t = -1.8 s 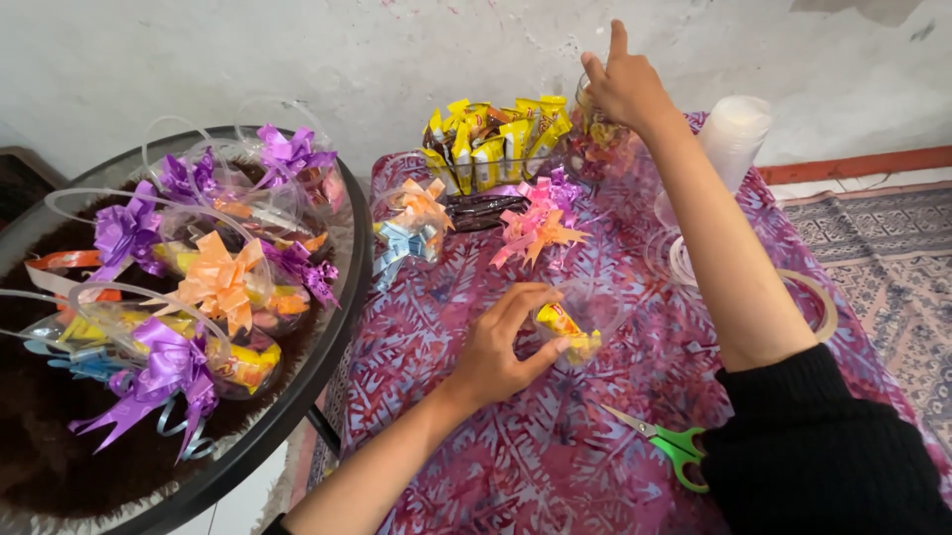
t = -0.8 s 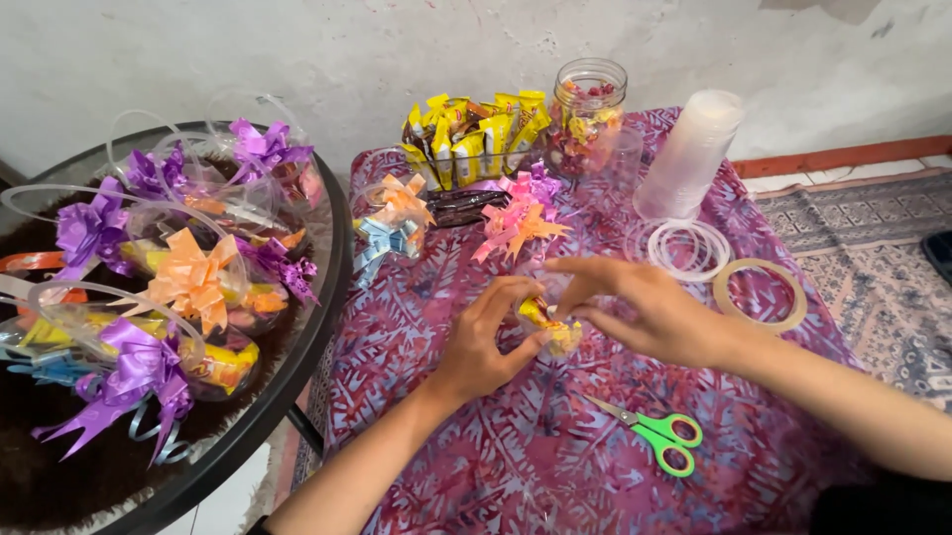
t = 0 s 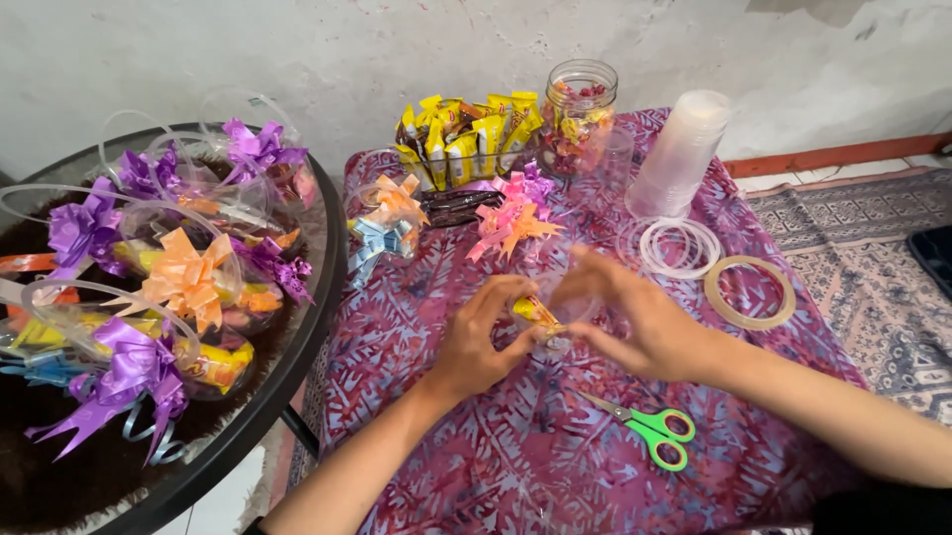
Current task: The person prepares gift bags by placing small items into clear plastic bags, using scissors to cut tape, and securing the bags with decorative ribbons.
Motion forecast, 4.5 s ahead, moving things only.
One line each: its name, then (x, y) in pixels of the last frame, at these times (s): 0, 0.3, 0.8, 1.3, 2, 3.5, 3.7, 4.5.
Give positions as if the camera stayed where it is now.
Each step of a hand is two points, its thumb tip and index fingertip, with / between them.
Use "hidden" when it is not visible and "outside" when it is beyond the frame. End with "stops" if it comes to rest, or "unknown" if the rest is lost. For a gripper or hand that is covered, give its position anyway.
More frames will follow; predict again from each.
left hand: (546, 330)/(535, 293) (543, 324)/(536, 292) (537, 317)/(538, 303) (539, 317)/(531, 296) (536, 315)/(544, 326) (534, 317)/(512, 293) (528, 312)/(545, 304) (536, 319)/(552, 310)
right hand: (566, 332)/(566, 248) (563, 347)/(582, 217) (577, 324)/(586, 226) (561, 324)/(562, 260) (574, 308)/(577, 256) (567, 317)/(570, 277) (566, 316)/(570, 277) (618, 268)/(569, 274)

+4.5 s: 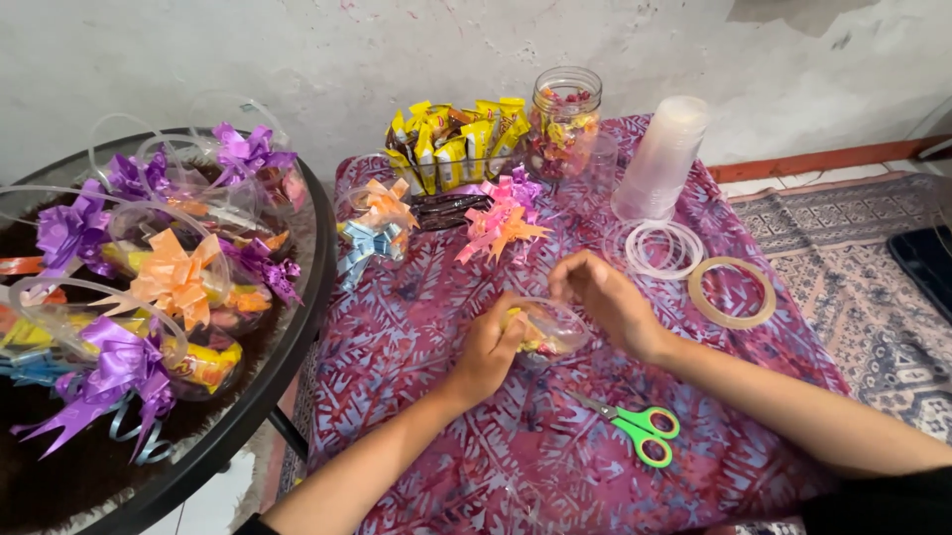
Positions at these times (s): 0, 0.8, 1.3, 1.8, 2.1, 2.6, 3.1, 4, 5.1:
clear plastic gift cup with yellow snack: (544, 328) (554, 335) (553, 336) (555, 340) (555, 343) (557, 345) (556, 342) (558, 348) (561, 348)
right hand: (600, 268)/(554, 275) (563, 322)/(571, 321) (559, 321)/(566, 308) (553, 350)/(554, 324) (549, 354)/(550, 321) (549, 340)/(551, 319) (560, 340)/(560, 328) (547, 350)/(554, 332) (554, 349)/(563, 329)

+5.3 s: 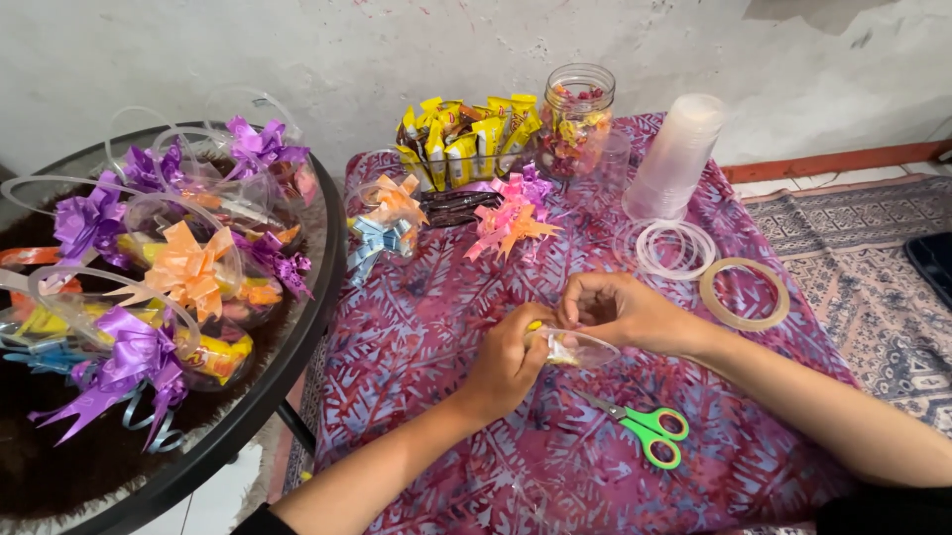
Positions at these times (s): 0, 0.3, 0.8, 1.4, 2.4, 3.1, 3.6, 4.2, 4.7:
clear plastic gift cup with yellow snack: (573, 348) (573, 350) (572, 349) (570, 336) (541, 317) (522, 318) (518, 315) (473, 278) (469, 278)
left hand: (544, 333)/(555, 322) (544, 335)/(558, 327) (542, 335)/(556, 327) (541, 325)/(549, 313) (517, 306)/(526, 301) (507, 292)/(516, 289) (504, 291)/(513, 286) (465, 274)/(452, 254) (460, 278)/(453, 249)
right hand: (559, 344)/(566, 323) (559, 348)/(565, 323) (568, 325)/(571, 311) (562, 313)/(565, 304) (574, 271)/(566, 259) (531, 357)/(519, 304) (535, 351)/(517, 313) (551, 250)/(544, 227) (555, 219)/(550, 223)

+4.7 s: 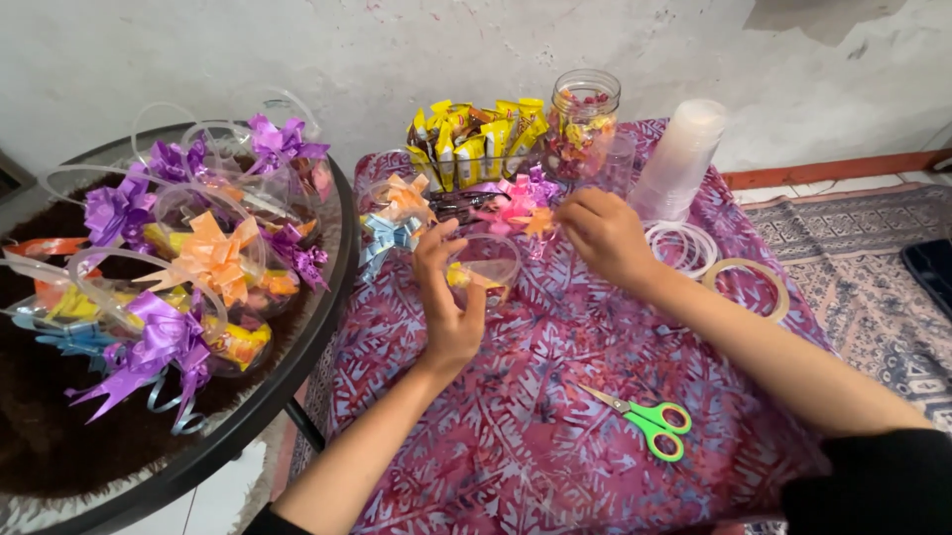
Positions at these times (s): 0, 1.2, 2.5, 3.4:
orange ribbon bow: (540, 221) (560, 324) (519, 301) (581, 389)
pink and purple ribbon bows: (518, 201) (518, 201) (518, 201) (538, 216)
left hand: (471, 273)/(466, 243) (566, 333)/(555, 332) (495, 301)/(504, 288) (573, 394)/(576, 379)
right hand: (562, 218)/(558, 222) (579, 332)/(580, 323) (562, 430)/(559, 440) (561, 225)/(556, 223)

